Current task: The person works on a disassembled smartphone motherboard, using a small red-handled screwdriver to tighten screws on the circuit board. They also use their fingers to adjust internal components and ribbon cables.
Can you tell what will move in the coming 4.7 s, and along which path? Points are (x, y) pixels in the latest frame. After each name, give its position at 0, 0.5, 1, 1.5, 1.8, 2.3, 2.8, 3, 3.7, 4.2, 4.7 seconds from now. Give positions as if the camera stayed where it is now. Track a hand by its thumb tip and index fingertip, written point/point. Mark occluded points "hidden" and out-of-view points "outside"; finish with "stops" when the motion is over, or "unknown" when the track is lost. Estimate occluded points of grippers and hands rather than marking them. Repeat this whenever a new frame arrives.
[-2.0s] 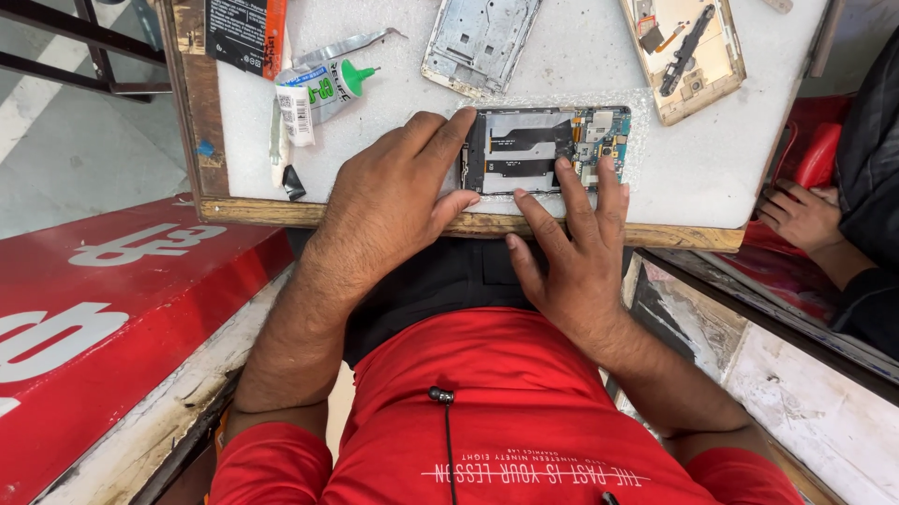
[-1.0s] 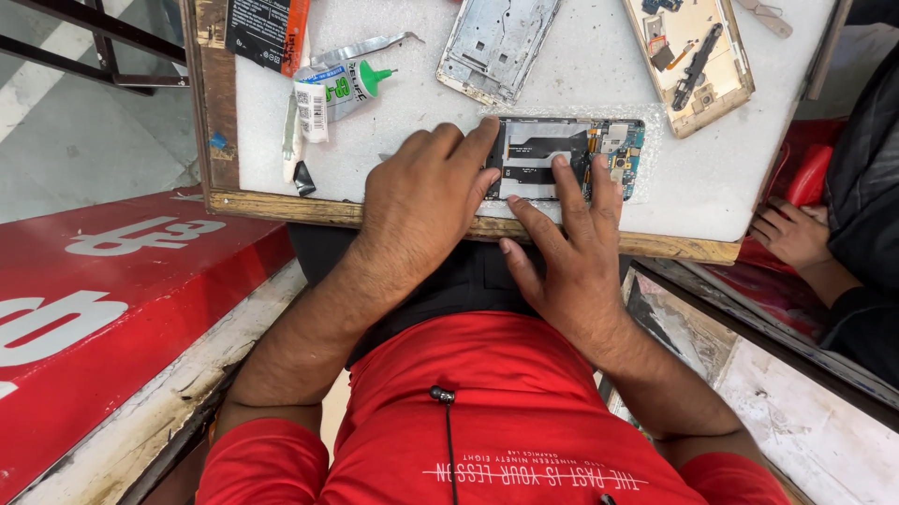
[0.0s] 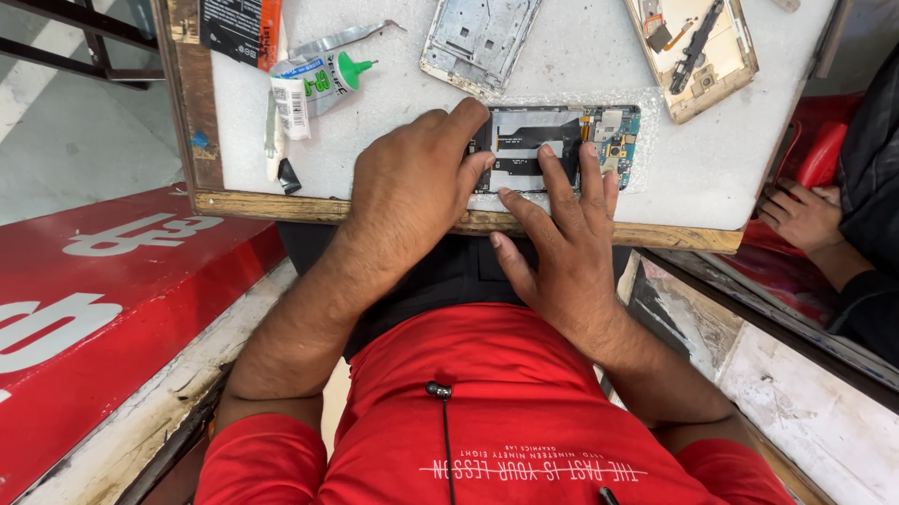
left hand: (493, 163)/(476, 115) (490, 173)/(477, 134) (476, 160)/(456, 138) (480, 155)/(448, 142) (482, 147)/(452, 126) (497, 145)/(470, 124) (483, 144)/(459, 124) (483, 142)/(461, 123) (488, 164)/(471, 145) (476, 177)/(468, 126) (476, 176)/(462, 148)
right hand: (497, 240)/(502, 200) (492, 243)/(493, 201) (490, 243)/(487, 196) (489, 243)/(486, 195) (492, 245)/(488, 196) (516, 209)/(520, 165) (488, 111)/(482, 97) (485, 123)/(479, 102) (483, 121)/(485, 97) (484, 116)/(483, 95) (471, 127)/(475, 107)

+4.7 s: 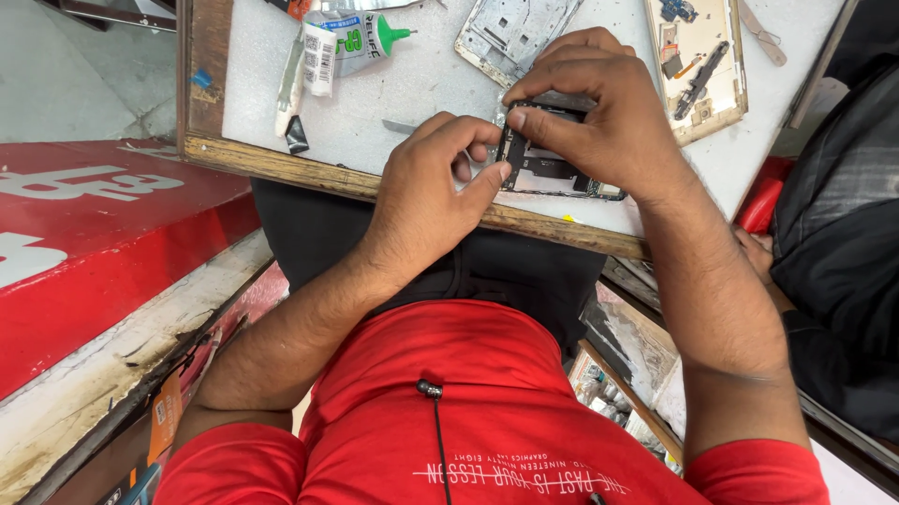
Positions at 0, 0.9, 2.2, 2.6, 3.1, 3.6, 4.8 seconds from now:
opened smartphone with exposed circuit board: (573, 150) (588, 157) (601, 160) stops
glue tube with green cap: (347, 45) (347, 45) (347, 45) (323, 18) (227, 42) (240, 19) (241, 31)
left hand: (505, 174)/(496, 143) (514, 178)/(515, 122) (409, 89)/(404, 5) (374, 28)/outside (265, 21)/outside (320, 53)/(286, 21) outside
right hand: (508, 124)/(516, 104) (546, 242)/(549, 210) (493, 229)/(524, 172) (489, 229)/(521, 168) (484, 223)/(518, 163) (483, 222)/(517, 162) (513, 221)/(549, 155)

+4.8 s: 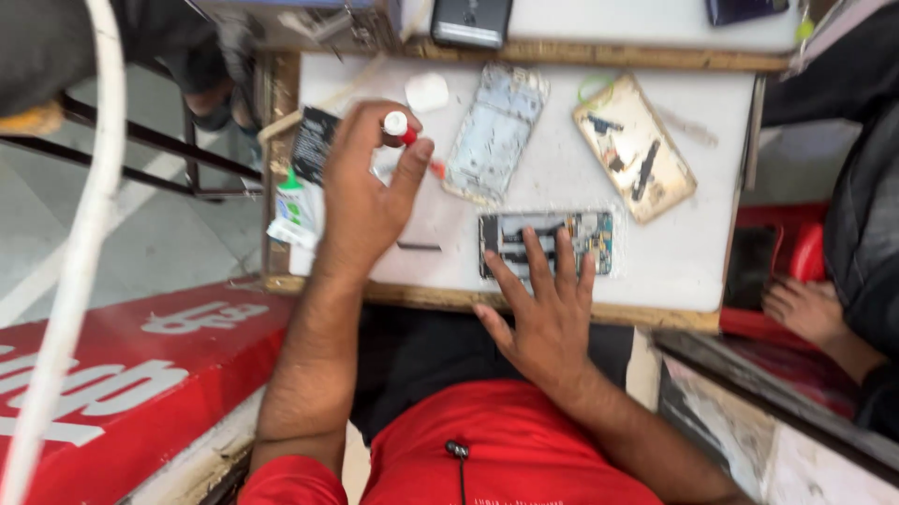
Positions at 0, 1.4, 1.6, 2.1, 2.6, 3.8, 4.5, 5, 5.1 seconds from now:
opened smartphone with exposed circuit board: (546, 244) (546, 244) (546, 244) (546, 244) (546, 244) (546, 244) (546, 244) (546, 244) (523, 255)
red-handled screwdriver: (409, 142) hidden (448, 165) (517, 145) (547, 172) (489, 122) (479, 137) (412, 249) (415, 255)
gold phone back cover: (634, 147) (634, 147) (634, 147) (634, 147) (591, 158) (540, 189) stops
silver metal phone frame: (494, 133) (444, 147) (441, 147) (448, 152) stops
left hand: (430, 144)/(417, 129) (450, 202)/(422, 145) (452, 188)/(444, 148) (526, 161)/(522, 130) (524, 172)/(530, 163) (503, 139)/(485, 86) (495, 144)/(467, 103) (440, 257)/(383, 217) (442, 264)/(387, 223)
right hand: (478, 308)/(490, 256) (468, 312)/(478, 263) (465, 311)/(474, 262) (463, 315)/(476, 264) (464, 312)/(476, 260) (460, 315)/(473, 265) (458, 315)/(471, 266) (485, 300)/(473, 267) (484, 295)/(471, 268)

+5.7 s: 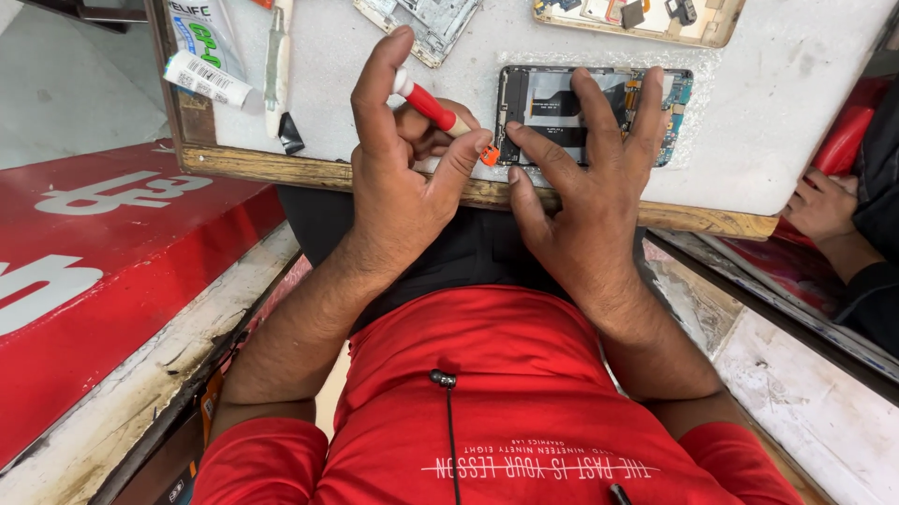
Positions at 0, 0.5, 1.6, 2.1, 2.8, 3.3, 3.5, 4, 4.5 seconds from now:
red-handled screwdriver: (442, 116) (444, 114) (438, 128) (459, 151) (520, 177) (518, 168) (518, 164) (524, 170) (529, 180)
left hand: (480, 135)/(400, 56) (482, 132)/(401, 55) (482, 143)/(401, 53) (501, 158)/(454, 101) (527, 177)/(566, 184) (520, 172)/(557, 155) (522, 163)/(535, 131) (528, 185)/(580, 177) (525, 192)/(578, 206)
right hand: (517, 173)/(512, 138) (516, 173)/(511, 138) (522, 164)/(513, 143) (517, 160)/(510, 143) (520, 152)/(516, 145) (519, 160)/(516, 144) (523, 164)/(518, 146) (517, 156)/(523, 149) (514, 154)/(522, 145)

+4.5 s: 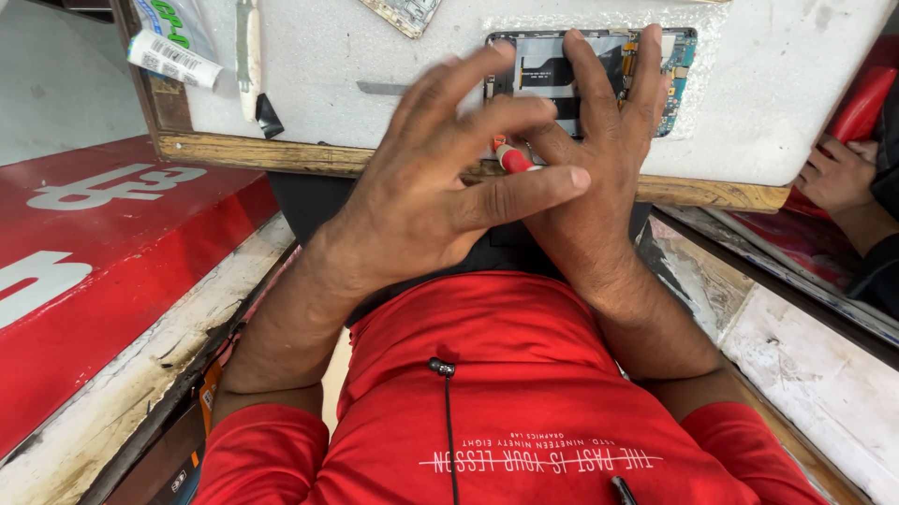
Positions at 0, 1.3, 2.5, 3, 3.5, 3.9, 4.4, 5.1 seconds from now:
red-handled screwdriver: (514, 160) (501, 145) (507, 165) (502, 151) (501, 147) (413, 119) (353, 57) (470, 42)
left hand: (513, 174)/(566, 186) (505, 166)/(557, 176) (522, 171)/(578, 182) (517, 161)/(564, 172) (510, 172)/(557, 171) (455, 122)/(432, 68) (385, 76)/outside (500, 73)/(476, 25)
right hand: (503, 134)/(512, 123) (498, 141)/(506, 114) (499, 139)/(505, 118) (514, 138)/(501, 119) (504, 147)/(505, 126) (520, 138)/(504, 109) (510, 131)/(507, 89) (497, 156)/(520, 37)

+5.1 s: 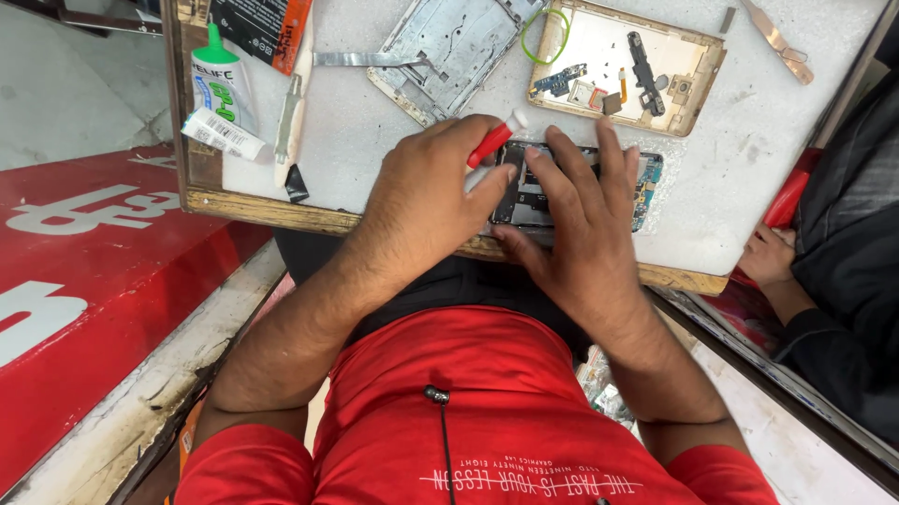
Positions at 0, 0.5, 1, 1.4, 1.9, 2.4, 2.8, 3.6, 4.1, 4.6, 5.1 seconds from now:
opened smartphone with exposed circuit board: (577, 188) (572, 189) (563, 193) (555, 194) (553, 198) (550, 192) (545, 185) (584, 188) (590, 187) (589, 188) (586, 194)
red-handled screwdriver: (486, 146) (490, 148) (482, 185) (489, 198) (503, 224) (497, 209) (466, 177) (627, 21) (631, 17) (584, 36) (557, 60)
left hand: (509, 174)/(492, 133) (510, 188)/(496, 124) (510, 187)/(504, 165) (503, 191)/(504, 164) (540, 228)/(518, 191) (533, 210)/(520, 185) (479, 185)/(468, 148) (631, 52)/(628, 1) (640, 35)/outside (602, 47)/(579, 9) (576, 76)/(550, 36)
right hand: (497, 235)/(529, 152) (495, 236)/(527, 158) (527, 183)/(532, 160) (530, 183)/(529, 169) (540, 187)/(553, 162) (533, 181)/(543, 158) (506, 174)/(501, 145) (503, 212)/(512, 178) (502, 211)/(515, 179) (503, 211)/(514, 173) (510, 209)/(518, 176)

